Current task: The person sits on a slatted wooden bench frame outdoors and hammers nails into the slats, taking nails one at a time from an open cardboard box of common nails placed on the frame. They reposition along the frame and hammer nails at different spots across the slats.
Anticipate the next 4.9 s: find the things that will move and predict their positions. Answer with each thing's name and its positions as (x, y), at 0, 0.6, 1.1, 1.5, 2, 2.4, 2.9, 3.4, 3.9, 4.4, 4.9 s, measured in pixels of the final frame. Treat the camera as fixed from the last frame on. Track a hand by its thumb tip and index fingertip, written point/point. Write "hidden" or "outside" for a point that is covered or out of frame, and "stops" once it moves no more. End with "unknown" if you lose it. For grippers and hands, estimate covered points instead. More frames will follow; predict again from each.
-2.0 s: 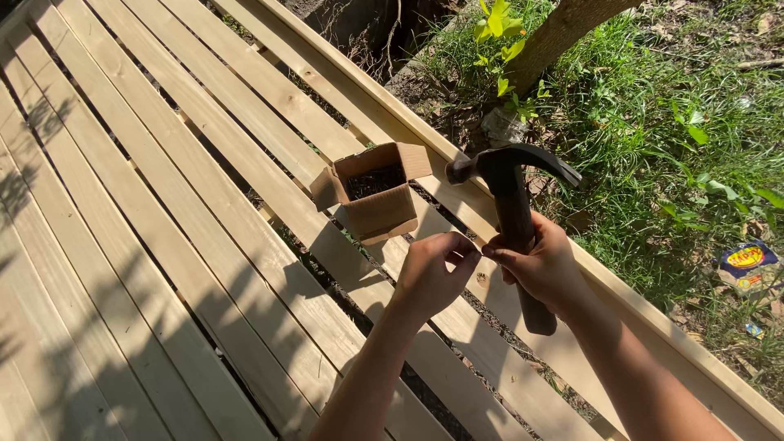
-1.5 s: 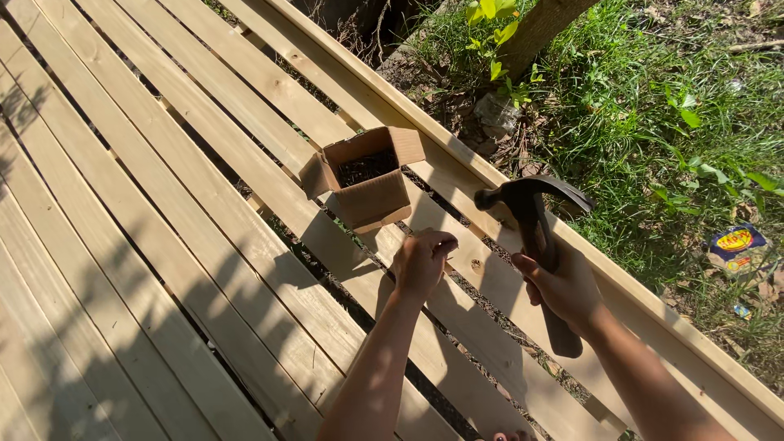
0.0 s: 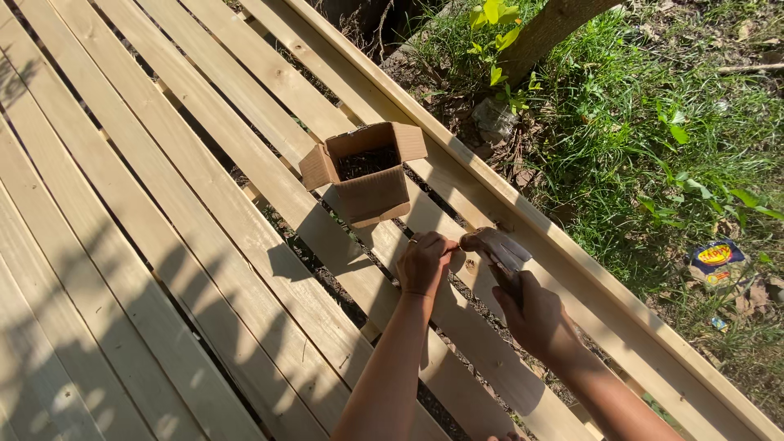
claw hammer with wooden handle: (508, 276) (465, 154) (443, 159) (449, 146) (444, 155) (457, 181) (492, 254) (507, 258) (499, 268) (505, 274) (501, 287)
small metal nail: hidden hidden hidden hidden (410, 189) (428, 213) (402, 273) (412, 276) (413, 277) (416, 280) (421, 281)
left hand: (452, 251)/(452, 247) (363, 154)/(364, 157) (370, 156)/(373, 158) (373, 155)/(381, 144) (401, 188)/(384, 163) (428, 210)/(419, 196) (419, 267)/(415, 264) (426, 274)/(422, 272) (427, 272)/(423, 270) (426, 275)/(421, 273) (423, 272)/(421, 277)
right hand: (498, 295)/(513, 288) (448, 140)/(453, 159) (421, 171)/(434, 173) (432, 165)/(437, 159) (422, 188)/(431, 172) (432, 216)/(440, 194) (470, 283)/(480, 268) (487, 288)/(495, 274) (479, 294)/(484, 277) (487, 295)/(496, 287) (489, 303)/(501, 308)

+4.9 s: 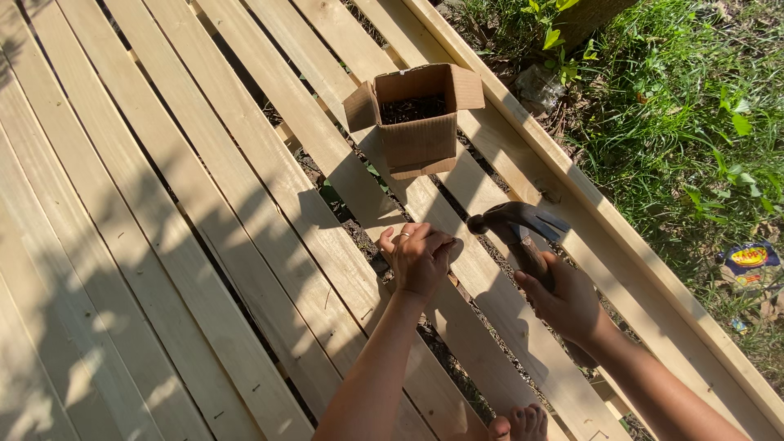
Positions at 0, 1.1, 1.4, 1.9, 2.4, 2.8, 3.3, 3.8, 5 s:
claw hammer with wooden handle: (533, 261) (530, 265) (527, 266) (521, 272) (522, 268) (513, 273) (518, 266) (516, 211) (522, 133)
left hand: (451, 237)/(448, 242) (425, 244)/(435, 228) (439, 248)/(437, 246) (443, 247)/(443, 242) (454, 240)/(457, 232) (453, 244)/(441, 220) (455, 243)/(443, 225) (401, 124)/(401, 115) (437, 150)/(432, 142)
right hand: (518, 276)/(529, 282) (519, 285)/(535, 278) (515, 278)/(524, 279) (509, 283)/(523, 284) (510, 282)/(522, 281) (505, 293)/(518, 273) (507, 284)/(526, 280) (505, 231)/(519, 226) (484, 161)/(499, 150)

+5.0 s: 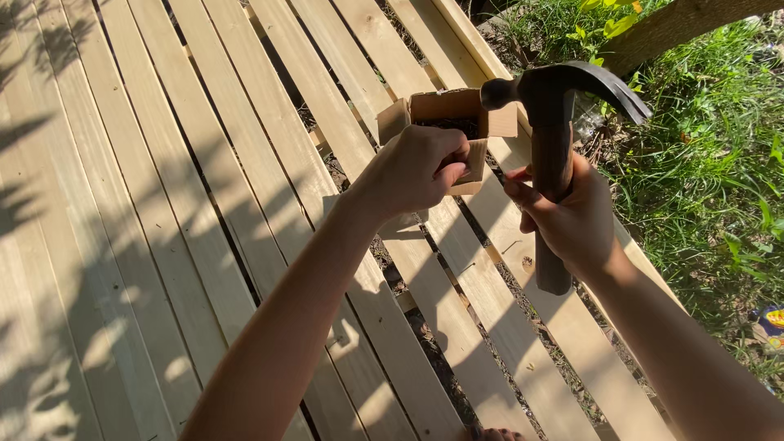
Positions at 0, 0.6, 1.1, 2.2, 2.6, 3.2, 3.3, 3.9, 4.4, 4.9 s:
claw hammer with wooden handle: (551, 165) (505, 248) (533, 269) (526, 295) (518, 306) (522, 310) (511, 316) (513, 312) (510, 324) (497, 293)
small metal nail: (468, 170) (403, 276) (422, 282) (427, 287) (426, 286) (428, 287) (428, 286) hidden hidden (431, 287)
left hand: (463, 172)/(459, 164) (404, 255)/(419, 255) (430, 278)/(429, 270) (434, 284)/(433, 263) (433, 283)/(431, 260) (434, 282)/(431, 258) (435, 282)/(431, 258) (415, 278)/(417, 252) (392, 289)/(417, 253) (396, 271)/(415, 247)
right hand: (509, 188)/(526, 179) (480, 274)/(491, 262) (508, 294)/(518, 284) (505, 317)/(521, 308) (501, 328)/(515, 307) (504, 326)/(510, 300) (497, 332)/(501, 301) (497, 329)/(501, 312) (489, 335)/(492, 316) (486, 310)/(497, 301)

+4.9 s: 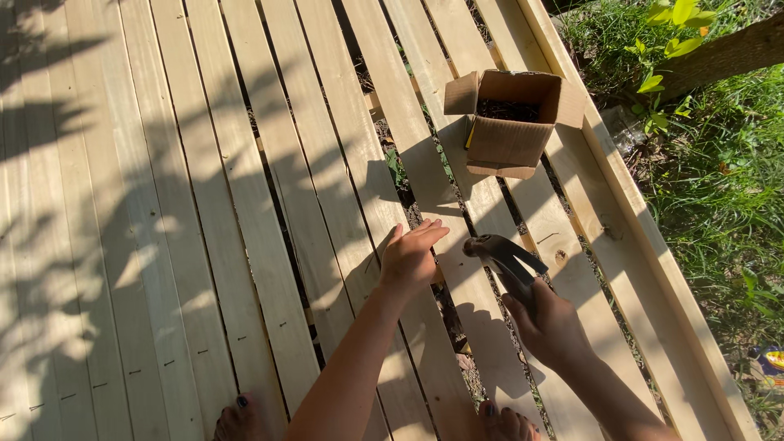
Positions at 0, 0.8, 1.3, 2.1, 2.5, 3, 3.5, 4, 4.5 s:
claw hammer with wooden handle: (519, 284) (619, 141) (224, 124) (185, 189) (220, 141) (233, 151) (183, 156) hidden hidden
open cardboard box of nails: (513, 123) (483, 135) (44, 179) (65, 169) (39, 181) (39, 181) (39, 181) outside outside
left hand: (422, 247)/(444, 228) (467, 155)/(469, 149) (78, 205)/(72, 206) (102, 182)/(101, 177) (101, 252)/(66, 259) (129, 256)/(95, 259) (128, 254)/(97, 256) (168, 260)/(125, 266) (41, 263)/(11, 278)
right hand: (507, 298)/(518, 292) (590, 185)/(590, 183) (240, 162)/(248, 146) (184, 203)/(201, 199) (229, 152)/(237, 131) (242, 179)/(244, 123) (155, 130)/(144, 112) (67, 141)/(69, 141) outside

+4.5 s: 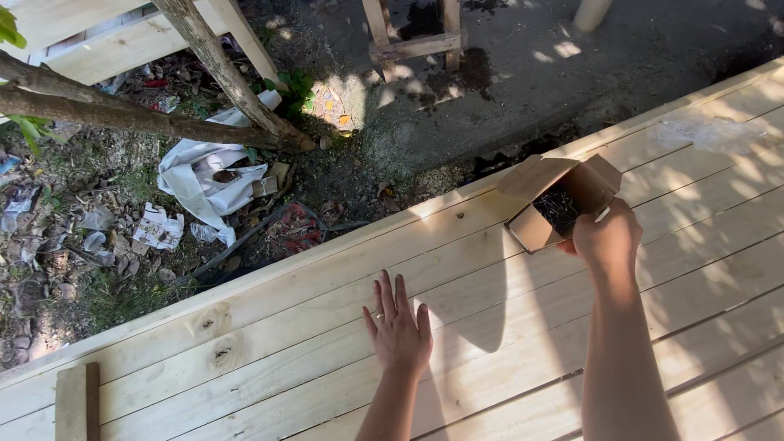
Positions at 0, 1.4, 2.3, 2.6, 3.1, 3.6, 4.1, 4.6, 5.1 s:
claw hammer with wooden handle: hidden hidden outside outside (507, 308) (517, 324) stops
small metal nail: hidden (543, 286) outside (574, 430) hidden hidden hidden hidden hidden
left hand: (424, 318)/(404, 285) (513, 311)/(506, 287) outside outside/(583, 434) (417, 321)/(420, 321) (397, 310)/(398, 308) (395, 315)/(395, 316) (396, 331)/(395, 332) (383, 283)/(386, 280)
right hand: (582, 209)/(586, 201) (560, 282)/(547, 295) outside outside (517, 319)/(501, 286) (479, 307)/(477, 289) (428, 297)/(432, 268) (442, 262)/(455, 234) (445, 276)/(461, 238)

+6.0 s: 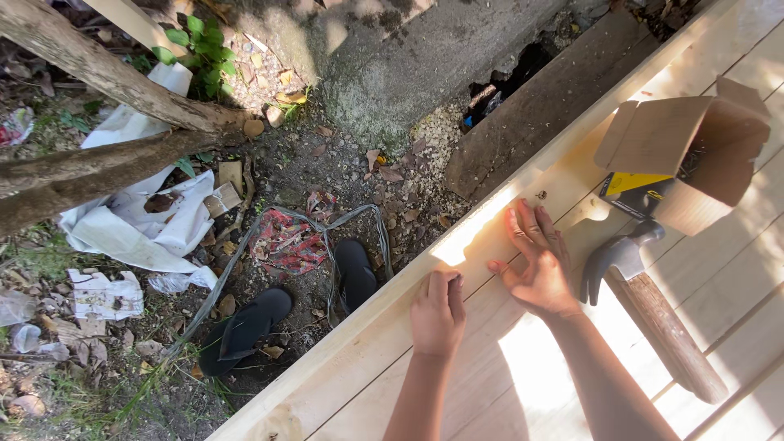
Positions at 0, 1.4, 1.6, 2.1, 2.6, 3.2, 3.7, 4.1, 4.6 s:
claw hammer with wooden handle: (649, 311) (649, 311) (649, 311) (649, 311) (649, 311) (649, 311) (730, 284) outside outside
wooden wedge block: outside outside outside (277, 274) (450, 200) (507, 200) (573, 193) (563, 199) (571, 188)
left hand: (457, 279)/(453, 279) (280, 410)/(298, 407) outside (329, 287)/(263, 278) (498, 200)/(431, 181) (539, 222)/(509, 201) (575, 220)/(547, 201) (577, 217)/(552, 191) (563, 233)/(540, 185)
right hand: (492, 266)/(510, 212) (285, 439)/(283, 440) (316, 370)/(330, 376) (496, 319)/(487, 310) (489, 404)/(482, 398) (577, 320)/(587, 294) (709, 310)/(722, 287) outside outside/(746, 341)

